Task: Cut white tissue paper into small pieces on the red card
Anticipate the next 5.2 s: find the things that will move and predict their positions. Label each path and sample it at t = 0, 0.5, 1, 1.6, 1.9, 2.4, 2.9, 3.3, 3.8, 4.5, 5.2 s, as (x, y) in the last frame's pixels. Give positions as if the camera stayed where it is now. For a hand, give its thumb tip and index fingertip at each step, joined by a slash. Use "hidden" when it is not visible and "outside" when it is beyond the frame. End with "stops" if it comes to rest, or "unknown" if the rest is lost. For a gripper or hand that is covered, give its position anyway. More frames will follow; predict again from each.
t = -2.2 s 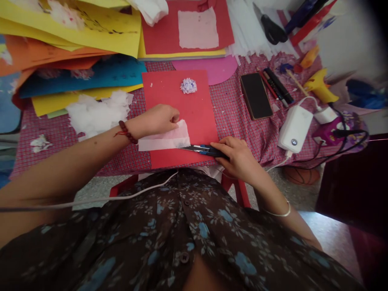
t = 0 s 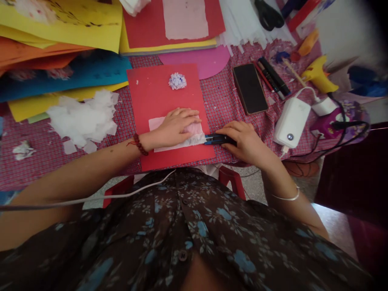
blue and black utility knife: (218, 139) (217, 146) (219, 148) (213, 141) (212, 146) (214, 150) (214, 147) (205, 142) (212, 150) (206, 146) (209, 145)
left hand: (190, 133)/(200, 122) (190, 133)/(201, 123) (191, 139)/(195, 122) (185, 137)/(194, 125) (184, 136)/(193, 125) (189, 142)/(193, 125) (183, 134)/(190, 117) (183, 135)/(190, 117) (185, 136)/(190, 117) (181, 140)/(177, 141) (185, 149)/(186, 133)
right hand: (223, 142)/(215, 135) (222, 150)/(214, 140) (224, 152)/(218, 142) (218, 144)/(209, 136) (216, 151)/(209, 142) (220, 154)/(212, 145) (219, 151)/(213, 141) (210, 146)/(201, 137) (218, 155)/(211, 145) (211, 150)/(203, 141) (215, 147)/(205, 139)

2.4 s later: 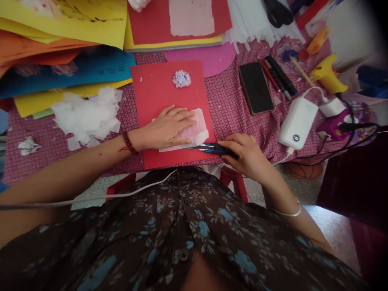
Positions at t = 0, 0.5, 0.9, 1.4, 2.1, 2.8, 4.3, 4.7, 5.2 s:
blue and black utility knife: (218, 150) (218, 146) (209, 142) (216, 149) (209, 145) (213, 144) (212, 147) (207, 144) (203, 145)
left hand: (192, 141)/(196, 123) (186, 133)/(193, 116) (186, 133)/(193, 115) (188, 135)/(194, 116) (185, 138)/(180, 140) (188, 148)/(190, 132) (180, 135)/(186, 119) stops
right hand: (223, 153)/(216, 144) (223, 150)/(216, 141) (213, 145)/(204, 136) (221, 155)/(214, 144) (214, 149)/(206, 141) (218, 147)/(209, 138) (219, 152)/(209, 143) (213, 148)/(204, 139) (210, 149)/(200, 140)

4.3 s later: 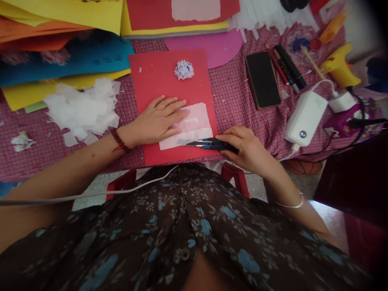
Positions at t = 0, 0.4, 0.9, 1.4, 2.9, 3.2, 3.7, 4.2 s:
blue and black utility knife: (216, 144) (210, 140) (206, 142) (211, 146) (203, 141) (203, 146) (206, 149) (201, 145)
left hand: (182, 131)/(188, 114) (182, 130)/(189, 113) (184, 133)/(189, 113) (186, 139)/(189, 113) (175, 136)/(180, 117) (175, 136)/(180, 117) (180, 132)/(185, 113) (187, 138)/(196, 117)
right hand: (222, 149)/(213, 140) (216, 145)/(207, 135) (213, 145)/(203, 136) (216, 150)/(208, 141) (207, 145)/(195, 137) (208, 150)/(199, 143) (211, 152)/(202, 143) (207, 150)/(199, 141)

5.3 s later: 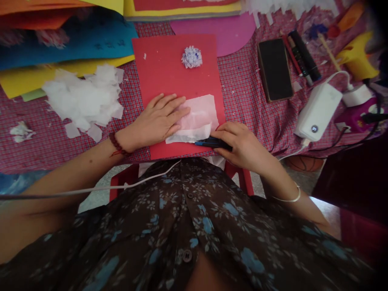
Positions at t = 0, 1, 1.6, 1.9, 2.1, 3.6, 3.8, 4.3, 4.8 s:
blue and black utility knife: (210, 142) (213, 145) (210, 144) (208, 143) (209, 144) (214, 161) (221, 161) (246, 144) (248, 134)
white tissue sheet: (191, 120) (191, 120) (191, 120) (191, 120) (191, 120) (193, 122) (191, 124) (188, 127) (188, 127)
left hand: (183, 128)/(193, 109) (193, 132)/(206, 111) (191, 133)/(203, 111) (191, 136)/(203, 112) (187, 136)/(199, 113) (181, 135)/(198, 114) (185, 129)/(197, 115) (175, 148)/(165, 148) (166, 144)/(169, 146)
right hand: (216, 147)/(208, 137) (218, 150)/(211, 140) (215, 149)/(207, 140) (214, 148)/(205, 138) (215, 149)/(206, 138) (221, 169)/(216, 156) (226, 169)/(223, 156) (246, 152)/(244, 138) (210, 138)/(201, 126)

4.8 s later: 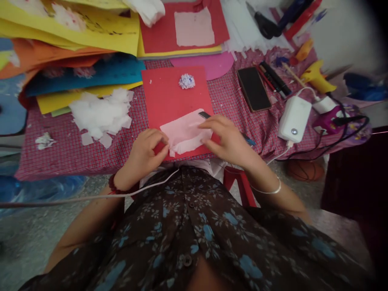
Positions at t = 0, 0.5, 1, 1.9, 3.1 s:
white tissue sheet: (185, 133) (184, 132) (194, 131) (194, 134) (185, 134)
narrow white tissue strip: hidden hidden hidden (208, 106) (184, 85)
left hand: (167, 147)/(170, 148) (172, 151)/(179, 140) (187, 134)/(182, 139) (207, 132)/(199, 118) (184, 109)/(182, 94)
right hand: (204, 140)/(196, 131) (183, 139)/(190, 140) (185, 127)/(191, 130) (205, 74)/(209, 92) (193, 59)/(193, 58)

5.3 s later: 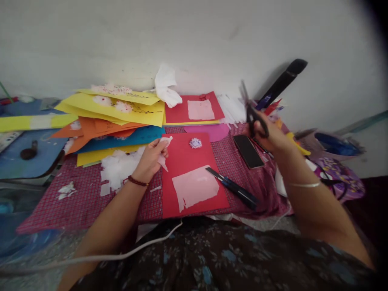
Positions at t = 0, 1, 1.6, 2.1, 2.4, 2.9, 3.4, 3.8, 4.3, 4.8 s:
black-handled scissors: (252, 113) (192, 165) (192, 163) (194, 160) (191, 163) (199, 153) (192, 149) (187, 154) (187, 158) (185, 163)
narrow white tissue strip: (164, 151) (165, 153) (167, 154) (167, 157) (153, 152) (152, 153) (155, 164) (155, 166) (156, 168) (156, 171)
tiny white tissue scrap: hidden hidden hidden hidden hidden (170, 157) (170, 157) (171, 156) (62, 193) hidden
left hand: (171, 142)/(163, 146) (170, 145)/(168, 149) (171, 146)/(169, 149) (173, 155)/(172, 150) (157, 146)/(157, 138) (153, 130)/(166, 137) (165, 140)/(166, 143) (173, 158)/(172, 161) (66, 188)/(64, 191) (146, 144)/(173, 153)
right hand: (251, 119)/(249, 113) (192, 176)/(185, 160) (194, 172)/(188, 160) (195, 169)/(190, 159) (201, 172)/(190, 164) (215, 164)/(197, 158) (197, 162)/(193, 146) (195, 166)/(190, 151) (194, 168)/(190, 154) (188, 164)/(187, 161)

